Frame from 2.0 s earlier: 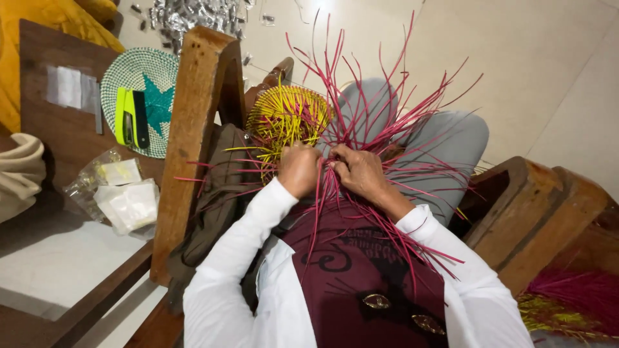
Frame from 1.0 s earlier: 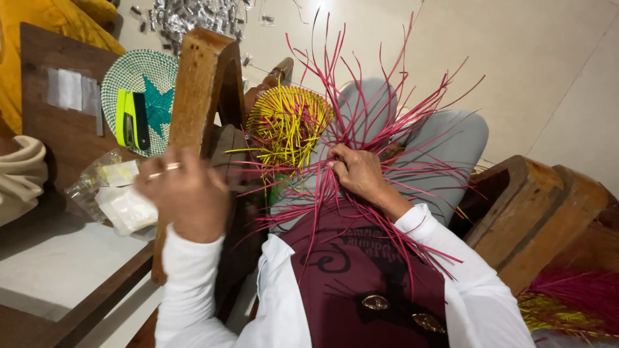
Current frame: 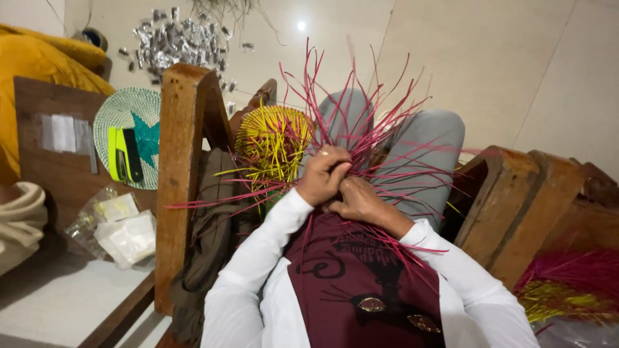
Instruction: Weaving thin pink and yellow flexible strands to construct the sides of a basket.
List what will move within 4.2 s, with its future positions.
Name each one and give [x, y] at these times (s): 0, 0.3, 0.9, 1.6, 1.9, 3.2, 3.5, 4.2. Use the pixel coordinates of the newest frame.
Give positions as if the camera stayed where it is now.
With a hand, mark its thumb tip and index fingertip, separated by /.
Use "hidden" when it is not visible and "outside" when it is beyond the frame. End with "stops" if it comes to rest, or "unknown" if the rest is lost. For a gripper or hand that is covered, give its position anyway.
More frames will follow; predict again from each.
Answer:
pink woven basket start with radiating strands: [340, 179] [346, 178] [345, 162] [340, 154] [339, 149] [335, 147] [337, 146] [338, 153]
left hand: [346, 162]/[349, 160] [351, 161]/[351, 156] [360, 156]/[362, 151] [360, 147]/[357, 144] [361, 144]/[356, 141] [354, 141]/[351, 138] [354, 145]/[352, 140] [469, 234]/[498, 233]
right hand: [333, 205]/[340, 200] [372, 204]/[366, 206] [617, 253]/[618, 237] [591, 269]/[597, 263] [612, 265]/outside [600, 260]/[598, 264] outside outside

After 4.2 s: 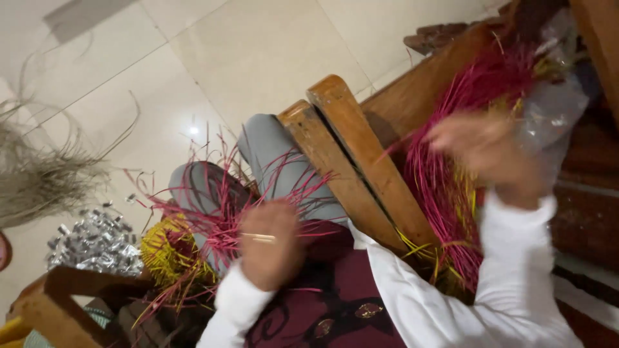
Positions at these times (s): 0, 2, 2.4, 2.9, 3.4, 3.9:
single thin pink strand: [416, 138] [275, 224] [271, 245] [249, 183] [226, 116] [229, 131]
left hand: [297, 223]/[301, 210] [276, 238]/[284, 241] [262, 256]/[272, 257] [174, 329]/[166, 321] [222, 217]/[231, 216] [219, 217]/[227, 215]
right hand: [466, 157]/[471, 137] [358, 144]/[341, 135] [274, 224]/[262, 227] [335, 55]/[325, 63] [231, 181]/[226, 177] [223, 209]/[219, 208]

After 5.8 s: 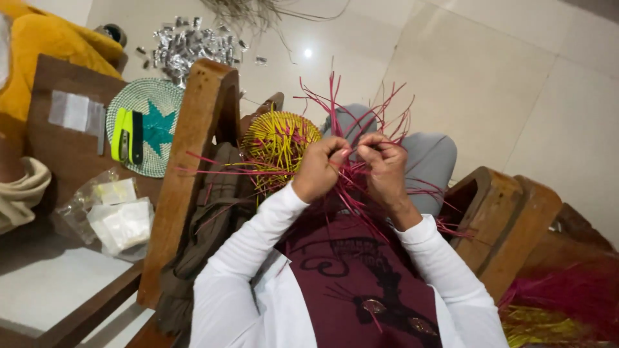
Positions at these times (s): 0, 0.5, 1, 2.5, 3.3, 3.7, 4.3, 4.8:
pink woven basket start with radiating strands: [348, 176] [342, 177] [336, 178] [329, 181] [334, 184] [331, 183] stops
left hand: [347, 149]/[349, 152] [335, 159]/[330, 159] [334, 170]/[332, 172] [323, 175]/[324, 181] [328, 182]/[326, 183] [328, 177]/[324, 185] [322, 172]/[323, 180] [323, 175]/[324, 180]
right hand: [360, 148]/[363, 144] [402, 151]/[393, 149] [344, 180]/[339, 185] [331, 185]/[334, 180] [347, 169]/[341, 161] [335, 181]/[339, 175] [332, 191]/[332, 194] [333, 192]/[330, 191]

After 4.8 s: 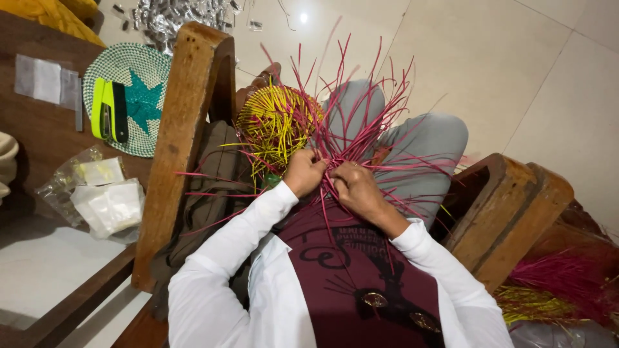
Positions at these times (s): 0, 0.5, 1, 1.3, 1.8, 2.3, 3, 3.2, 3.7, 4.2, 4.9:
left hand: [325, 161]/[325, 167] [317, 168]/[320, 170] [317, 168]/[322, 168] [322, 170]/[322, 173] [322, 172]/[323, 175] [325, 174]/[319, 179] [323, 172]/[321, 177] [327, 174]/[320, 180] [320, 169]/[321, 172] [324, 166]/[323, 170] [313, 170]/[313, 171]
right hand: [335, 180]/[331, 179] [331, 172]/[327, 164] [326, 171]/[322, 171] [325, 153]/[318, 153] [328, 174]/[323, 173] [327, 154]/[326, 155] [334, 177]/[330, 178] [330, 166]/[327, 165] [329, 180]/[332, 177] [321, 186]/[332, 187] [323, 185]/[330, 186]

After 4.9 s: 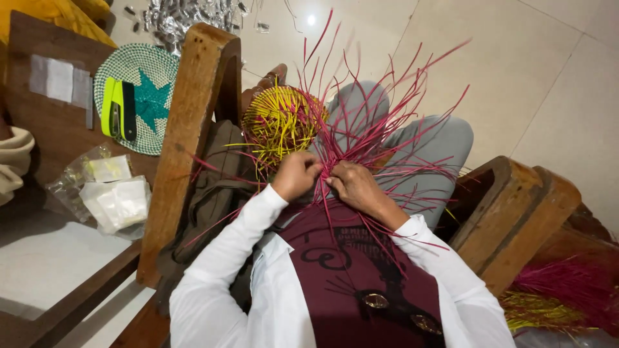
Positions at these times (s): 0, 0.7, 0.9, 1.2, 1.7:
pink woven basket start with radiating strands: [327, 172] [331, 166] [344, 168] [360, 167] [359, 157]
left hand: [320, 165]/[320, 166] [330, 155]/[327, 153] [350, 167]/[354, 157] [353, 164]/[353, 162] [356, 159]/[358, 156]
right hand: [330, 181]/[336, 182] [334, 179]/[337, 178] [345, 180]/[344, 176] [391, 200]/[384, 196] outside

